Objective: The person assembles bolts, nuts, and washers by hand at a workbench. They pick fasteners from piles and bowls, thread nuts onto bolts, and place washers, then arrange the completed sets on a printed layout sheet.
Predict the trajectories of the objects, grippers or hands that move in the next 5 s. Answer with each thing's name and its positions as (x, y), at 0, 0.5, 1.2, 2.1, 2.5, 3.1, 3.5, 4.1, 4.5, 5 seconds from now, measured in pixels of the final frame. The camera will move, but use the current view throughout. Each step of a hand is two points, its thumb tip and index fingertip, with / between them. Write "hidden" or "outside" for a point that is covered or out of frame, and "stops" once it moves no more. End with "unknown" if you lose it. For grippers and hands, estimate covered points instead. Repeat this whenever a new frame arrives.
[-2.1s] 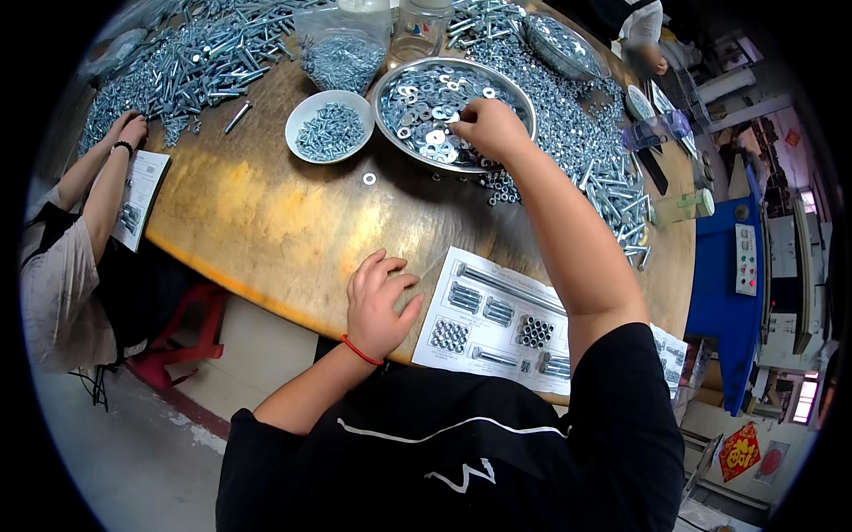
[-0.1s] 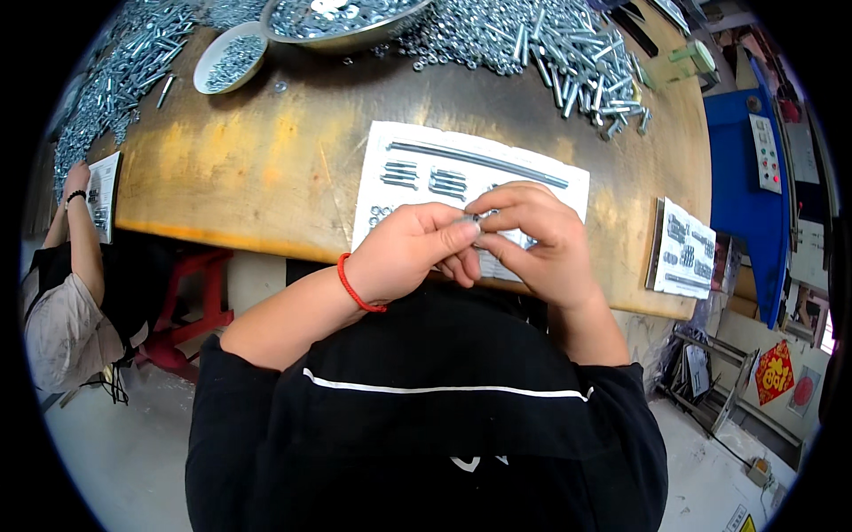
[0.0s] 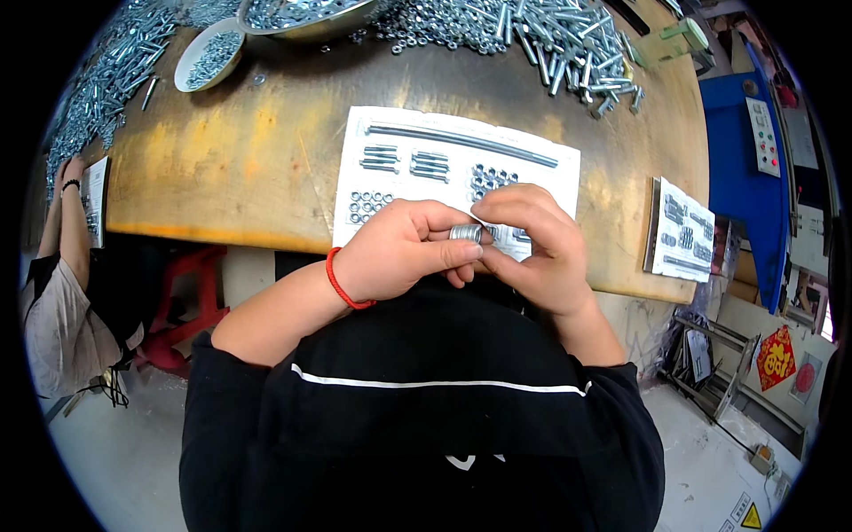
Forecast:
small stack of washers: (486, 234) (514, 263) (542, 185) stops
small stack of washers: (467, 233) (499, 258) (481, 224) (506, 262) (508, 266) (561, 205) (553, 186) (566, 189) stops
small stack of washers: (454, 233) (488, 256) (473, 223) (495, 258) (498, 262) (500, 243) (484, 207) (413, 174) (365, 156) (312, 137)
left hand: (473, 243)/(485, 239) (500, 276)/(512, 262) (493, 237)/(499, 231) (506, 284)/(516, 260) (513, 289)/(517, 266) (505, 262)/(518, 251) (495, 224)/(510, 215) (359, 139)/(357, 180) (304, 142)/(300, 177) (301, 109)/(332, 81)
right hand: (479, 246)/(482, 223) (507, 269)/(512, 246) (538, 192)/(545, 179) (509, 270)/(510, 247) (509, 275)/(512, 251) (558, 221)/(558, 200) (556, 198)/(559, 182) (450, 3)/outside outside outside

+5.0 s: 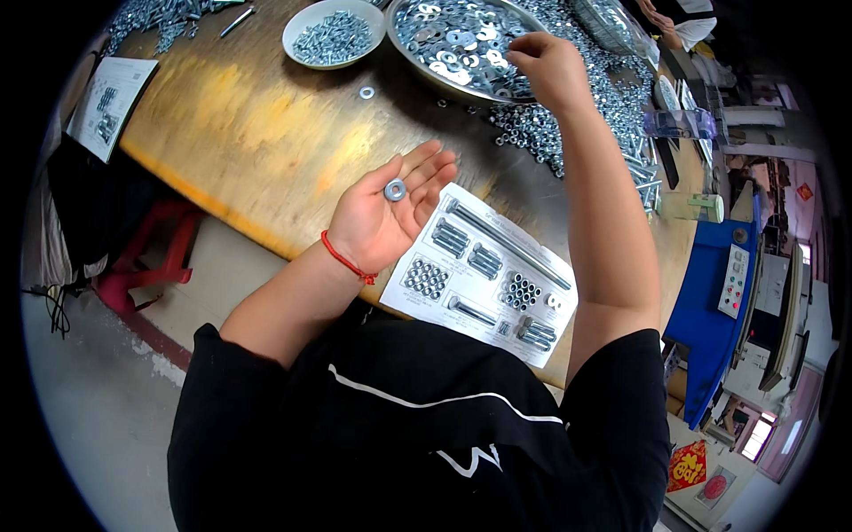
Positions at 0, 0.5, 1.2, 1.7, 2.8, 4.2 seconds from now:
printed layout sheet with fasteners: (482, 275) (482, 275) (482, 275) (482, 275) (482, 275) (504, 291)
small stack of washers: (551, 297) (551, 297) (551, 297) (551, 297) (551, 297) (573, 314)
small stack of washers: (559, 302) (559, 302) (559, 302) (559, 302) (559, 302) (575, 316)
small stack of washers: (394, 190) (394, 182) (493, 251) (528, 347) (559, 306) (586, 328)
left hand: (397, 157)/(435, 146) (380, 142)/(431, 134) (480, 204)/(515, 209) (531, 362)/(523, 357) (508, 332)/(513, 315) (441, 211)/(455, 211)
right hand: (507, 56)/(511, 47) (492, 60)/(500, 56) (489, 259)/(498, 251) (527, 354)/(540, 344) (558, 315)/(566, 305) (582, 351)/(591, 341)

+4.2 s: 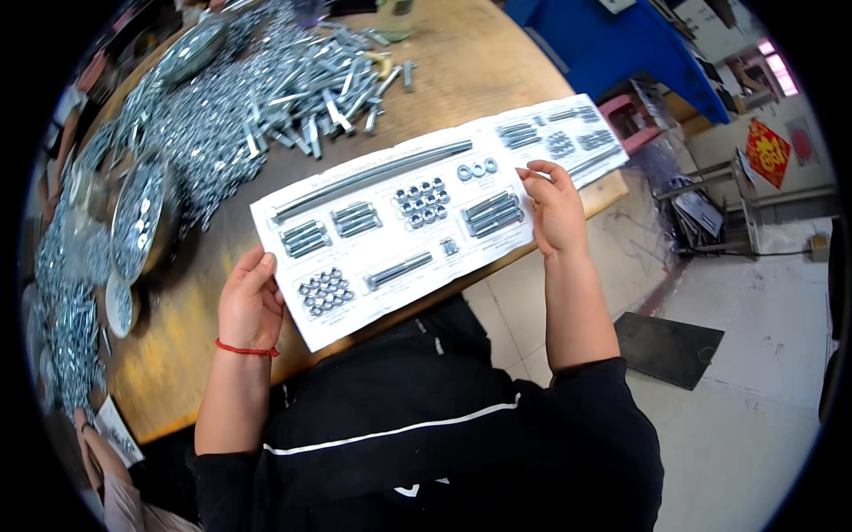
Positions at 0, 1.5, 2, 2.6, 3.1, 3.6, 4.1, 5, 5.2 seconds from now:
printed layout sheet with fasteners: (393, 233) (603, 126) stops
group of steel hex nuts: hidden hidden hidden (263, 162) (286, 188) stops
handful of small screws: hidden hidden hidden hidden hidden hidden hidden (88, 233) (116, 211)
left hand: (270, 257)/(284, 241) (381, 190)/(374, 186) (269, 167)/(258, 161) (274, 172)/(267, 171) (274, 166)/(266, 160) (285, 163)/(277, 157) (217, 192)/(214, 192) (91, 233)/(99, 237) (174, 179)/(178, 167)
right hand: (529, 181)/(529, 164) (543, 81)/(537, 61) (290, 156)/(289, 136) (291, 167)/(289, 154) (282, 153)/(280, 146) (295, 153)/(293, 146) (329, 141)/(329, 136) (397, 137)/(399, 138) (390, 140)/(392, 140)

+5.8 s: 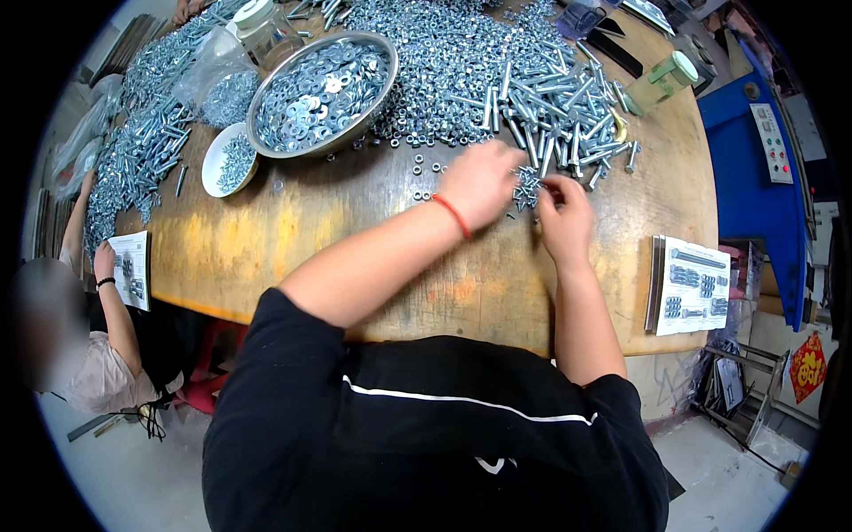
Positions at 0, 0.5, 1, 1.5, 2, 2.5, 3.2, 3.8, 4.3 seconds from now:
left hand: (511, 177)/(510, 157) (426, 185)/(428, 176) (422, 158)/(417, 156) (431, 159)/(426, 141) (431, 171)/(428, 162) (431, 146)/(435, 131) (421, 157)/(416, 152) (422, 166)/(417, 159) (425, 148)/(415, 150)
right hand: (537, 193)/(539, 183) (444, 188)/(442, 180) (451, 159)/(452, 154) (454, 155)/(453, 146) (463, 171)/(459, 164) (462, 148)/(460, 140) (471, 153)/(471, 139) (481, 158)/(481, 155) (483, 155)/(481, 146)

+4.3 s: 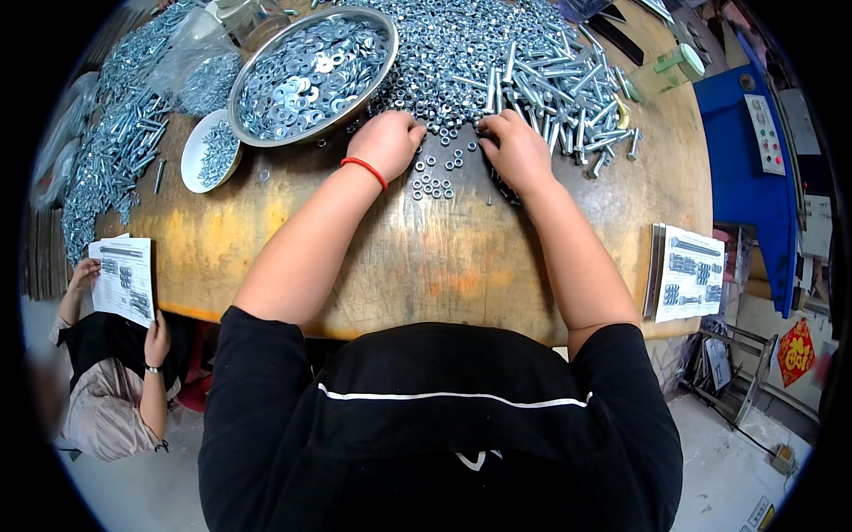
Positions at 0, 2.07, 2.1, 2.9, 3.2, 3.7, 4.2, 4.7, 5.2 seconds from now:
printed layout sheet with fasteners: (124, 278) (218, 290) (223, 291) (456, 295) (476, 277) stops
left hand: (423, 132)/(412, 133) (167, 317)/(160, 309) (172, 318)/(164, 309) (358, 340)/(346, 332) (373, 296)/(360, 289) (414, 155)/(412, 148) (488, 194)/(473, 185) (506, 197)/(494, 196) (508, 213)/(501, 210)
right hand: (484, 140)/(482, 129) (289, 272)/(277, 242) (297, 270)/(286, 240) (568, 234)/(569, 220) (587, 234)/(587, 220) (569, 230)/(568, 219) (542, 207)/(541, 205) (519, 190)/(519, 189) (555, 235)/(554, 231)

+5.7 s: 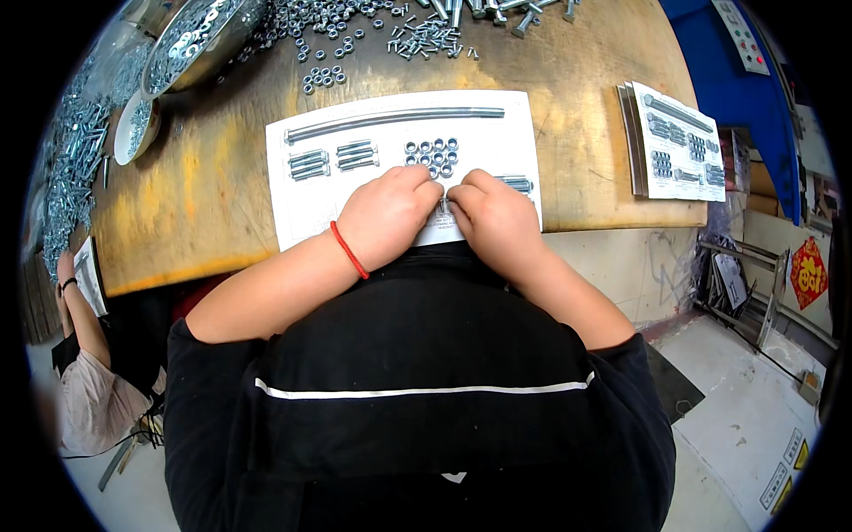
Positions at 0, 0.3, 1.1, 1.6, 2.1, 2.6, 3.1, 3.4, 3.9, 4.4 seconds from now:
group of steel hex nuts: (324, 80) (324, 80) (328, 78) (332, 78) (314, 206) stops
few small screws: (445, 203) (461, 212) (444, 209) stops
pair of hex nuts: hidden hidden hidden hidden hidden hidden (315, 58) (280, 79) (313, 241) (314, 228)
pair of hex nuts: hidden hidden hidden hidden hidden hidden (335, 56) (332, 79) (337, 238) (332, 223)
left hand: (427, 207)/(432, 198) (439, 221)/(443, 213) (326, 92)/(313, 73) (331, 95)/(331, 73) (309, 216)/(307, 192) (289, 184)/(278, 156) (314, 64)/(311, 55) (283, 89)/(277, 78) (317, 251)/(297, 244) (319, 240)/(293, 232)
right hand: (458, 206)/(458, 200) (473, 215)/(470, 210) (355, 87)/(351, 66) (345, 89)/(349, 66) (343, 199)/(328, 177) (351, 160)/(335, 133) (346, 61)/(344, 54) (338, 92)/(341, 79) (349, 247)/(361, 237) (343, 232)/(360, 212)

